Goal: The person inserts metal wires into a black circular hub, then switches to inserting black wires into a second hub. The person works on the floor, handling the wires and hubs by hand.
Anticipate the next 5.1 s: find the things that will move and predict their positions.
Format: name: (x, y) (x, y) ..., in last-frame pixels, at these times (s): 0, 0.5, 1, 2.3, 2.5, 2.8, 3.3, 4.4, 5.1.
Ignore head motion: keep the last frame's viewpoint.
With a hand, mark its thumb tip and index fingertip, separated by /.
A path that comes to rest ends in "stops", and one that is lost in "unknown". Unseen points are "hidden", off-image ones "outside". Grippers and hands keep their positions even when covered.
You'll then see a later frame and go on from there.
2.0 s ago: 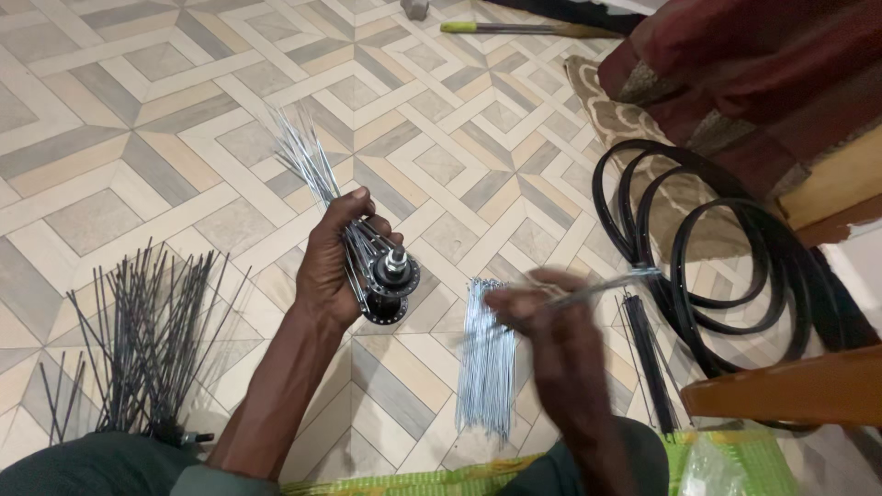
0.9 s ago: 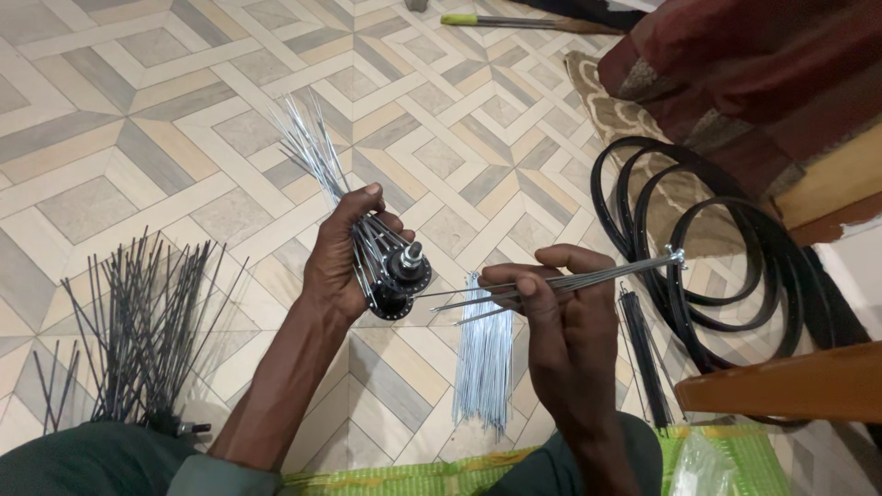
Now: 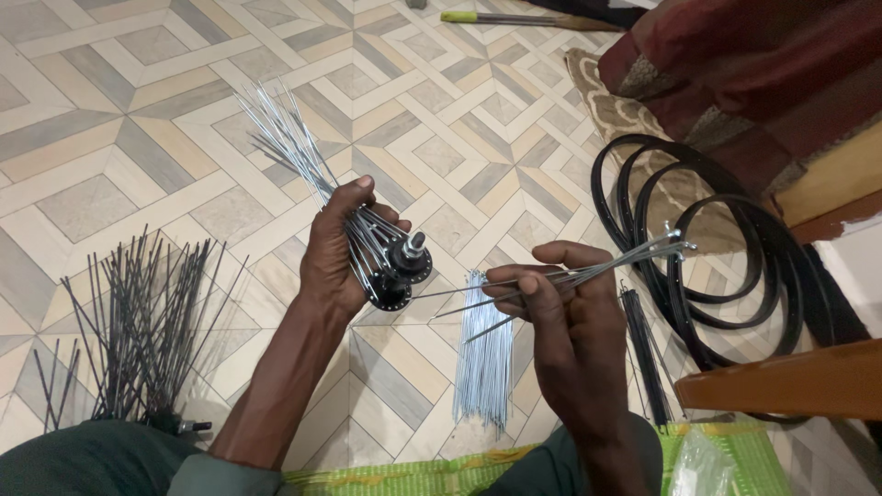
black hub with silver spokes: (397, 267) (397, 261) (402, 264) (407, 274) (408, 276) (411, 279) (412, 282) (399, 281) (407, 284)
small bunch of silver spokes: (565, 278) (568, 278) (559, 274) (656, 259) (639, 255) (641, 256) (611, 254) (515, 344) (523, 342)
left hand: (364, 185)/(366, 195) (353, 179)/(357, 193) (364, 181)/(368, 194) (373, 187)/(367, 206) (377, 189)/(373, 208) (383, 192)/(380, 209) (389, 196)/(385, 210) (371, 191)/(377, 199) (380, 197)/(386, 204)
right hand: (532, 275)/(536, 255) (535, 280)/(543, 252) (519, 275)/(531, 249) (622, 243)/(638, 221) (611, 242)/(631, 217) (607, 246)/(625, 223) (574, 245)/(592, 219) (509, 337)/(524, 332) (522, 341)/(536, 329)

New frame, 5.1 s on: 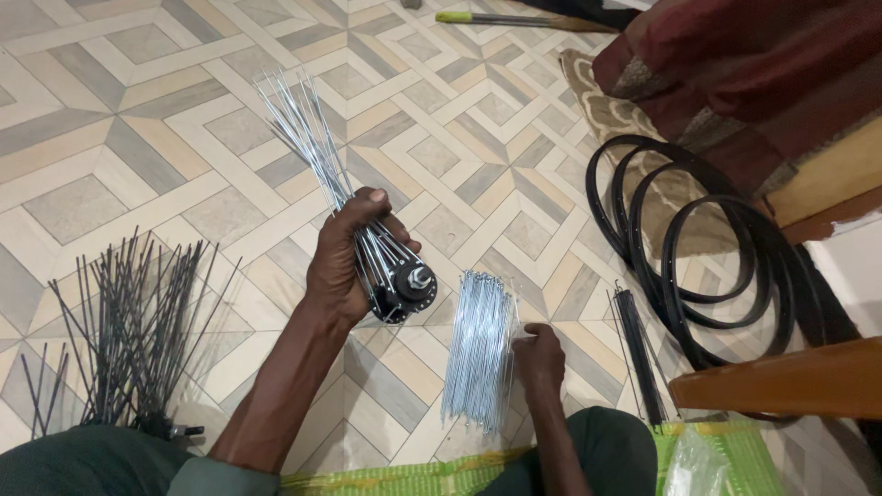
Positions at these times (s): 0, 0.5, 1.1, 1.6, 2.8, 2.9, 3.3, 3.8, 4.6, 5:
black hub with silver spokes: (404, 287) (405, 292) (411, 297) (417, 307) (417, 299) (418, 299) (417, 293) (358, 264) (394, 259) (366, 291)
small bunch of silver spokes: (518, 344) (642, 252) (625, 229) (514, 230) (596, 232) (561, 240) hidden hidden hidden hidden
left hand: (377, 199)/(383, 207) (385, 203)/(388, 210) (396, 207)/(396, 215) (407, 218)/(407, 222) (401, 210)/(399, 220) (402, 207)/(399, 220) (392, 199)/(393, 211) (331, 174)/(332, 195) (332, 197)/(341, 203) (317, 174)/(327, 183)
right hand: (517, 343)/(530, 331) (605, 265)/(610, 249) (586, 241)/(593, 222) (509, 238)/(499, 209) (543, 247)/(553, 231) (514, 256)/(520, 235) (398, 381)/(468, 241) (404, 379)/(400, 361) (388, 399)/(372, 351) (433, 366)/(417, 358)

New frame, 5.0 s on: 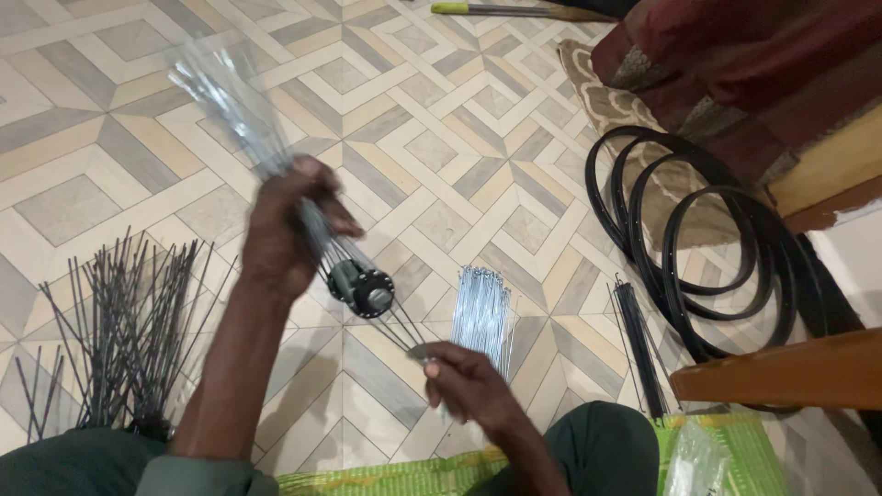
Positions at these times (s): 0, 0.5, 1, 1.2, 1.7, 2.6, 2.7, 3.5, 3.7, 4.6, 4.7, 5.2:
black hub with silver spokes: (360, 285) (357, 253) (376, 280) (375, 283) (378, 283) (377, 286) (381, 281) (385, 286) (387, 288) (394, 297) (393, 296) (396, 289)
small bunch of silver spokes: hidden hidden hidden (488, 339) (534, 334) (524, 336) (517, 326) (610, 251) (589, 248) (572, 233) (570, 236) (606, 234)
left hand: (305, 168)/(316, 177) (310, 165)/(315, 181) (342, 174)/(334, 185) (348, 178)/(347, 180) (348, 175)/(350, 181) (352, 179)/(351, 189) (353, 180)/(355, 186) (365, 185)/(365, 192) (366, 188)/(367, 191) (381, 199)/(380, 203) (382, 197)/(381, 203) (375, 190)/(376, 197)
right hand: (431, 359)/(415, 352) (422, 350)/(447, 323) (482, 329)/(516, 325) (478, 320)/(501, 312) (536, 310)/(541, 300) (515, 325)/(518, 310) (500, 322)/(502, 307) (569, 255)/(576, 245) (546, 256)/(551, 246) (537, 246)/(537, 238) (535, 245)/(537, 239) (562, 243)/(562, 221)

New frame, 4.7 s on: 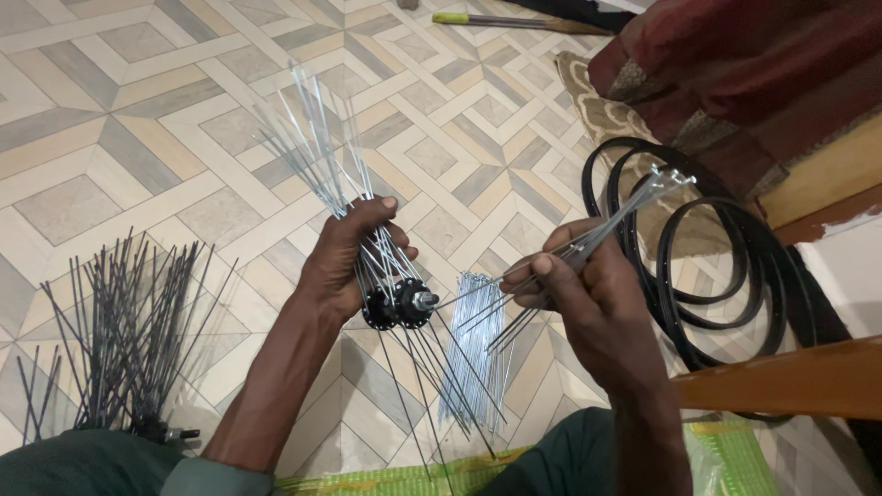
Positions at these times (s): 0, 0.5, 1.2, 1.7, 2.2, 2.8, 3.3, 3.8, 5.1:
black hub with silver spokes: (398, 302) (402, 295) (402, 294) (405, 296) (406, 295) (410, 284) (409, 278) (410, 277) (410, 269)
small bunch of silver spokes: (579, 248) (616, 247) (584, 272) (577, 272) (573, 279) (582, 290) (560, 295) (540, 298) (535, 309)
left hand: (391, 203)/(389, 209) (385, 196)/(385, 203) (386, 199)/(382, 208) (390, 202)/(389, 209) (391, 203)/(390, 211) (378, 193)/(378, 204) (368, 189)/(370, 198) (368, 189)/(371, 198) (353, 186)/(353, 197)
right hand: (545, 256)/(545, 249) (574, 254)/(572, 233) (555, 266)/(557, 258) (556, 261)/(555, 254) (557, 265)/(556, 258) (545, 296)/(526, 292) (533, 297)/(542, 282) (513, 299)/(517, 285) (514, 305)/(515, 300)

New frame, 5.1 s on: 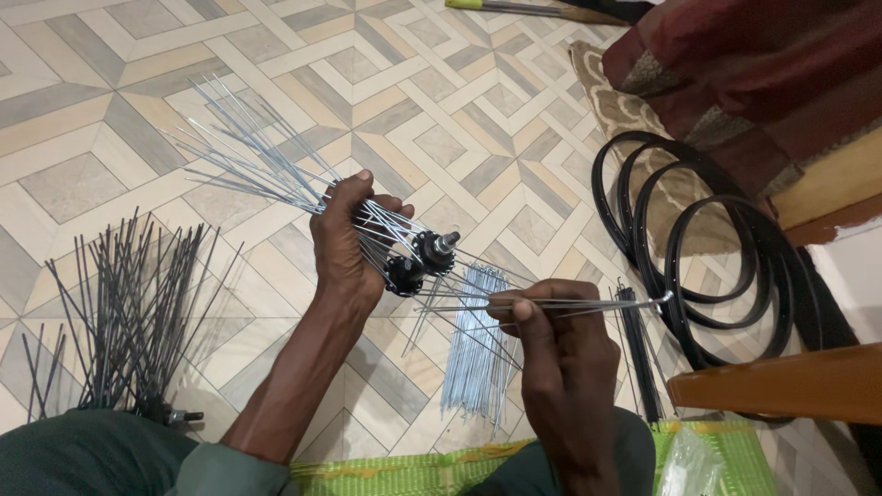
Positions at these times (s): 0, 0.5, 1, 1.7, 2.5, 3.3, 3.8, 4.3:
black hub with silver spokes: (419, 262) (420, 265) (420, 268) (422, 276) (425, 279) (421, 270) (395, 246) (351, 254)
small bunch of silver spokes: (549, 306) (510, 323) (641, 295) (637, 283) (585, 288) hidden hidden hidden
left hand: (364, 175)/(363, 187) (369, 177)/(370, 188) (376, 179)/(375, 186) (384, 183)/(378, 194) (391, 182)/(388, 192) (368, 176)/(369, 188) (311, 155)/(312, 162) (297, 125)/(304, 139)
right hand: (527, 301)/(528, 296) (501, 337)/(494, 309) (587, 292)/(583, 275) (615, 269)/(626, 257) (550, 273)/(566, 261) (482, 315)/(519, 283) (368, 408)/(370, 372) (412, 354)/(411, 337)

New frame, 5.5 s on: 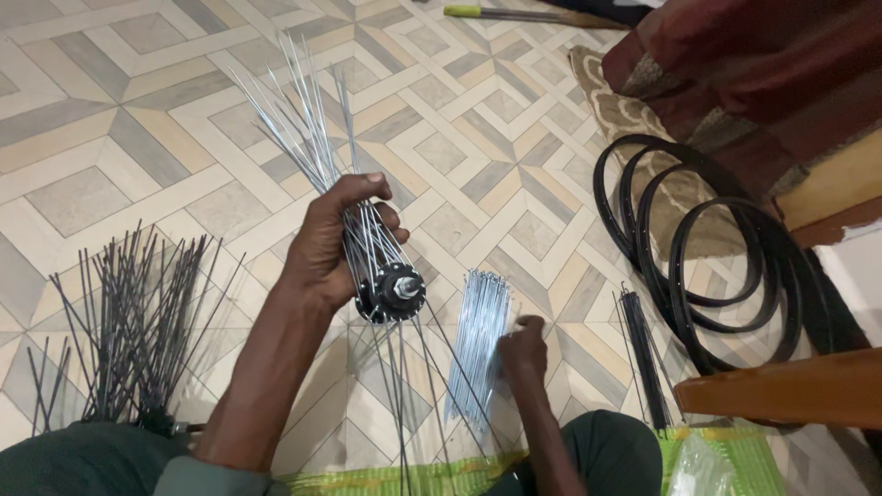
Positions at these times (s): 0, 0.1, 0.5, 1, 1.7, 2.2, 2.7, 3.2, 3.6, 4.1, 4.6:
black hub with silver spokes: (390, 292) (393, 291) (396, 292) (401, 292) (405, 291) (407, 275) (408, 276) (410, 278) (405, 275) (375, 254) (394, 270)
small bunch of silver spokes: (507, 351) (517, 345) (533, 349) (572, 287) (506, 302) (579, 300) (567, 322) (541, 311) (476, 337) (557, 313) (510, 343)
left hand: (373, 180)/(374, 182) (377, 179)/(377, 182) (379, 183)/(377, 189) (383, 184)/(385, 198) (379, 182)/(382, 194) (353, 174)/(358, 188) (363, 173)/(365, 186) (367, 176)/(374, 194) (367, 177)/(370, 190) (321, 154)/(324, 166) (377, 156)/(370, 160)
right hand: (509, 342)/(525, 328) (514, 334)/(536, 318) (535, 330)/(535, 320) (541, 289)/(550, 261) (491, 304)/(496, 290) (541, 288)/(549, 272) (520, 304)/(532, 291) (495, 299)/(503, 285) (479, 356)/(476, 335) (567, 301)/(543, 292) (509, 317)/(513, 317)

